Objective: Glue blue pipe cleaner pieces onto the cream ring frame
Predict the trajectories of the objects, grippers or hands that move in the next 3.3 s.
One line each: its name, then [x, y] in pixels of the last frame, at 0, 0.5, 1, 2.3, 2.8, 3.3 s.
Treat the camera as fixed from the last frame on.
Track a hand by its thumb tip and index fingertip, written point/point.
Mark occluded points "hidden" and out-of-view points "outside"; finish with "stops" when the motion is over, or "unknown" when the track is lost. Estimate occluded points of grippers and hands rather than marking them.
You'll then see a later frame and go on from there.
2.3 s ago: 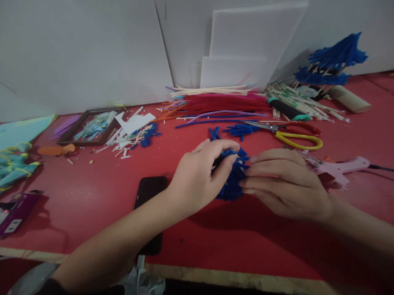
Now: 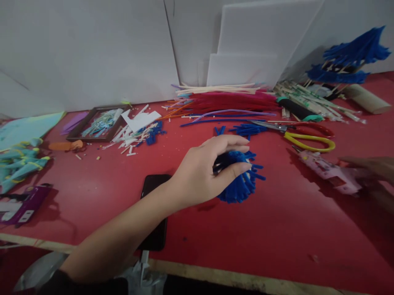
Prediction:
pink hot glue gun: [332, 172] [333, 178] [333, 190] [328, 196] hidden hidden
left hand: [250, 165]/[250, 148] [244, 221]/[238, 147] [245, 216]/[232, 147] [241, 195]/[237, 155] [244, 200]/[238, 155] [235, 191]/[230, 151]

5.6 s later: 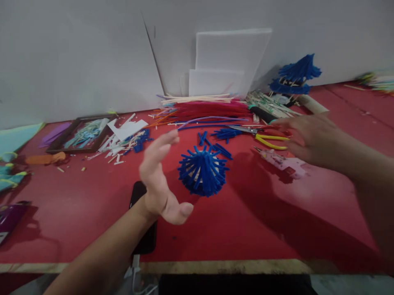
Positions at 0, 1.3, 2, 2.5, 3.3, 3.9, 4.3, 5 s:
short blue pipe cleaner piece: hidden [225, 120] [243, 121] [232, 159] [225, 146] [216, 169] [218, 170] hidden
left hand: [195, 214]/[165, 146] [215, 124]/[218, 106] [221, 126]/[216, 137] [219, 152]/[215, 163] [205, 137]/[207, 132] [203, 157]/[205, 144] [204, 157]/[209, 151] [219, 163]/[210, 149]
right hand: [284, 139]/[268, 130] [220, 122]/[218, 124] [216, 133]/[221, 123] [240, 162]/[227, 168] [246, 158]/[236, 158] [231, 182]/[226, 186] [236, 181]/[233, 188] [225, 181]/[227, 186]

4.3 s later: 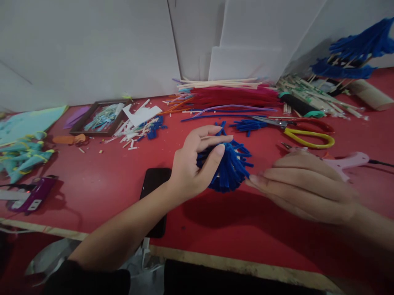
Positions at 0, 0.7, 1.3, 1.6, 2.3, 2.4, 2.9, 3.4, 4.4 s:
left hand: [223, 147]/[230, 140] [240, 154]/[232, 138] [242, 156]/[233, 141] [240, 154]/[232, 138] [242, 224]/[232, 153] [241, 215]/[231, 153] [221, 180]/[227, 144] [251, 158]/[238, 141] [243, 145]/[243, 135]
right hand: [256, 177]/[254, 185] [243, 175]/[246, 182] [243, 175]/[244, 184] [242, 175]/[244, 185] [250, 167]/[249, 163] [246, 165]/[248, 163] [245, 175]/[250, 177] [246, 181]/[250, 182] [334, 139]/[321, 127]

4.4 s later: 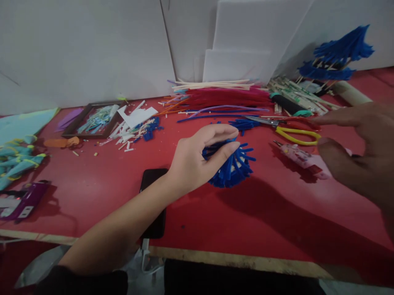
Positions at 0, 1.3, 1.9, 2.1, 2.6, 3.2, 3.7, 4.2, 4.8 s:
pink hot glue gun: [308, 160] hidden [307, 180] [309, 180] [309, 181] [308, 182] [309, 181] [331, 162] [310, 161]
left hand: [238, 144]/[238, 134] [229, 198]/[220, 142] [228, 196]/[223, 143] [229, 199]/[223, 144] [228, 199]/[221, 145] [227, 198]/[218, 142] [227, 198]/[219, 144] [228, 201]/[220, 143] [228, 189]/[218, 140]

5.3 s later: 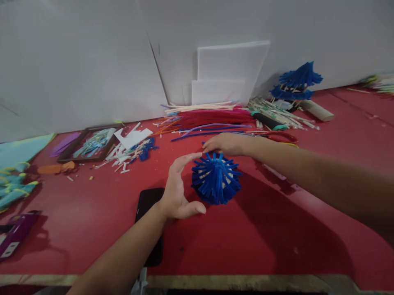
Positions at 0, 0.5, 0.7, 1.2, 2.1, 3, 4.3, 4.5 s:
short blue pipe cleaner piece: hidden hidden [253, 125] [230, 146] [237, 158] [241, 162] hidden hidden
left hand: [203, 223]/[190, 157] [186, 202]/[182, 153] [191, 160]/[189, 137] [226, 146]/[232, 147] [212, 150]/[227, 158] [201, 138]/[214, 131] [227, 167]/[221, 150] [226, 166]/[224, 151]
right hand: [208, 162]/[201, 155] [238, 154]/[230, 164] [250, 128]/[242, 121] [222, 151]/[230, 150] [250, 165]/[241, 172] [266, 196]/[266, 186] [241, 186]/[239, 189] [240, 185]/[240, 190]

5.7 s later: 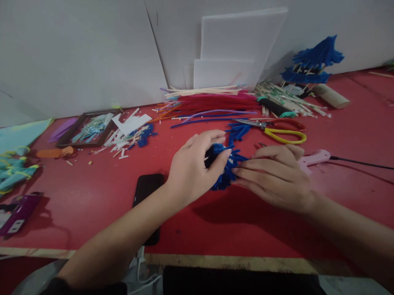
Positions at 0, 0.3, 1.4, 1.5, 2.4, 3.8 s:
pink hot glue gun: [308, 161] [308, 161] [308, 161] [308, 161] hidden [295, 195]
left hand: [226, 151]/[225, 138] [226, 151]/[225, 138] [225, 152]/[226, 142] [225, 152]/[227, 142] [214, 158]/[225, 146] [214, 142]/[226, 146]

